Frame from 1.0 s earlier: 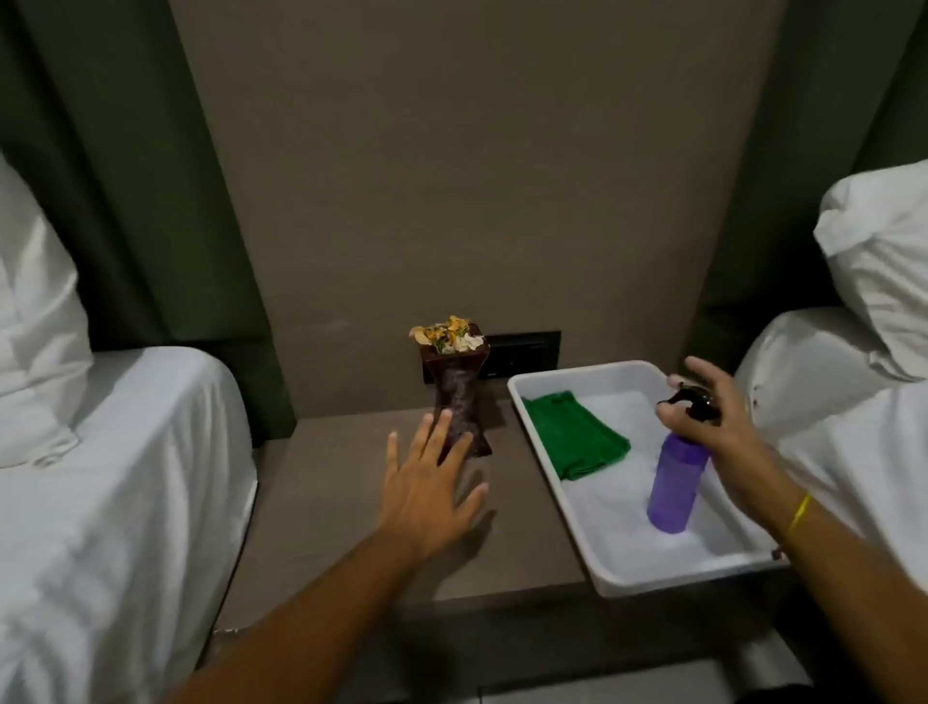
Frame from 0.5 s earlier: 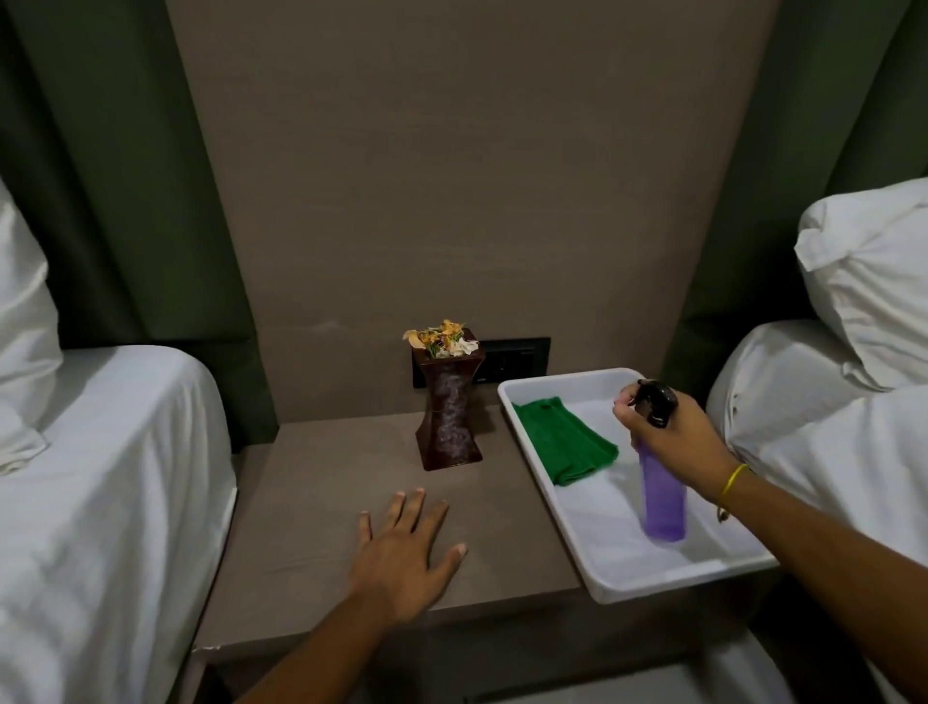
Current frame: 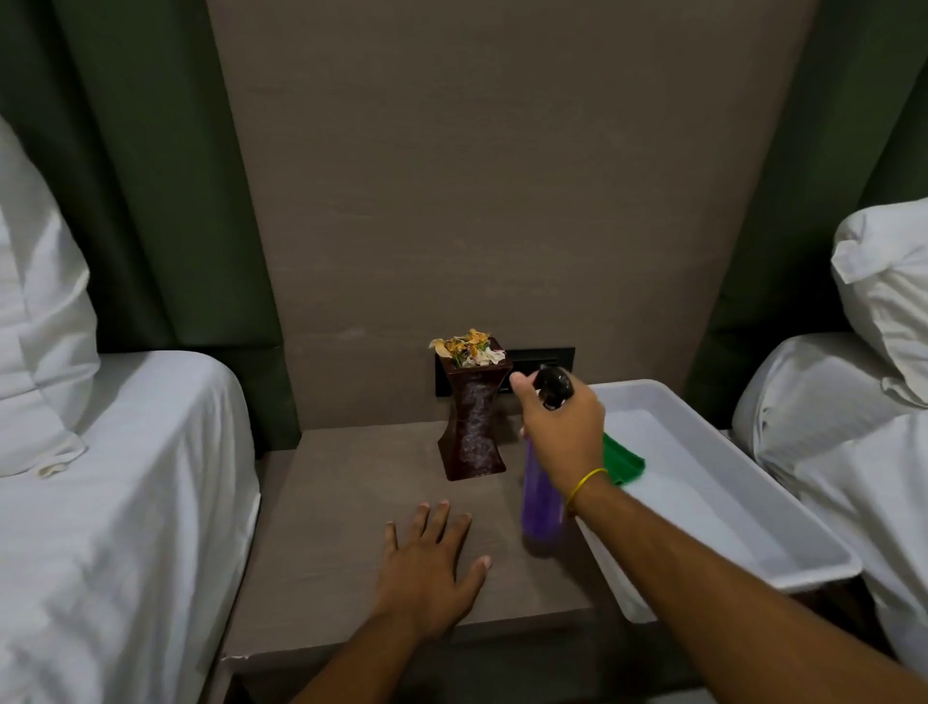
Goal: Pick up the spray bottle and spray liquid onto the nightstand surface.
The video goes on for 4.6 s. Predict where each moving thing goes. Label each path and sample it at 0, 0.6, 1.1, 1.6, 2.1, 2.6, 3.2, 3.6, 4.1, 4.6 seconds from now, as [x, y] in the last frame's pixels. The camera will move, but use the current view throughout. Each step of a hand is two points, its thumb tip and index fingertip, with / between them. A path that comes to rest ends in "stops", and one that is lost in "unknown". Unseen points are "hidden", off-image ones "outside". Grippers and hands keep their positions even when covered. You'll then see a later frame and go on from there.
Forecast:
purple spray bottle: [544, 472] [514, 488] [510, 522] [520, 508] [526, 528] [535, 566] [527, 485] [541, 539] [522, 500] [561, 543]
right hand: [519, 372]/[525, 394] [463, 457]/[495, 404] [452, 506]/[484, 430] [472, 492]/[494, 441] [482, 514]/[502, 457] [499, 541]/[512, 501] [487, 461]/[503, 428] [504, 525]/[518, 488] [489, 481]/[501, 446] [525, 524]/[540, 491]

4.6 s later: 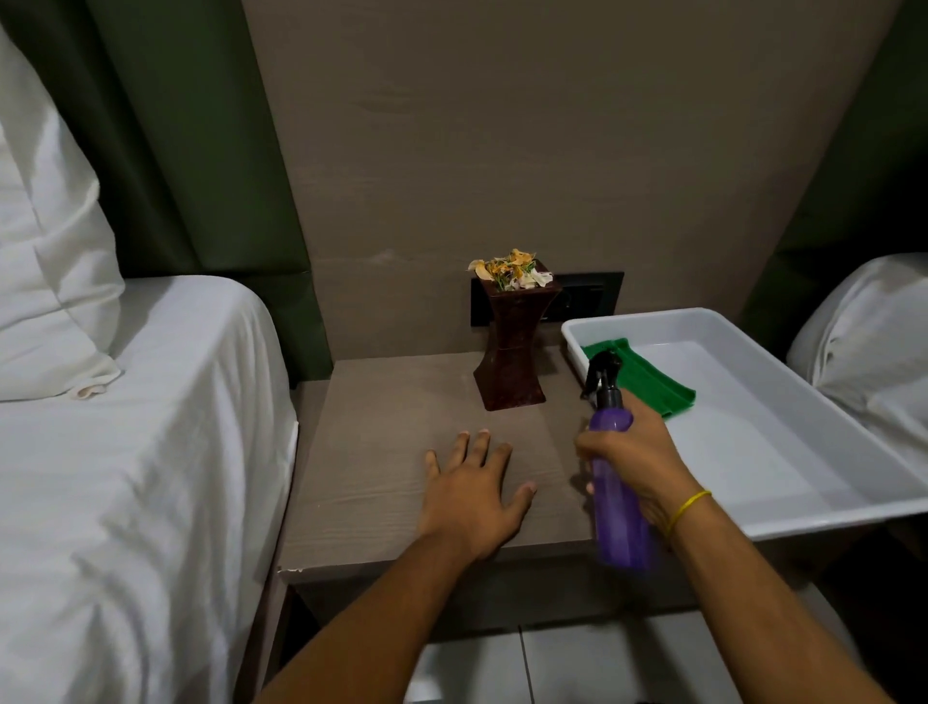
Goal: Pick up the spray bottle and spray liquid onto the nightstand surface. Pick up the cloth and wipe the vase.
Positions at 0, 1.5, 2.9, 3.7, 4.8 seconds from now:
purple spray bottle: [615, 472] [766, 389] stops
green cloth: [645, 379] [626, 384] [506, 358] [524, 413] [509, 379]
left hand: [530, 481]/[506, 441] [539, 246]/[508, 235] [559, 269]/[550, 273] stops
right hand: [576, 453]/[592, 420] [608, 376]/[645, 372] [513, 368]/[509, 360] [542, 420]/[516, 419] [501, 402]/[498, 381]

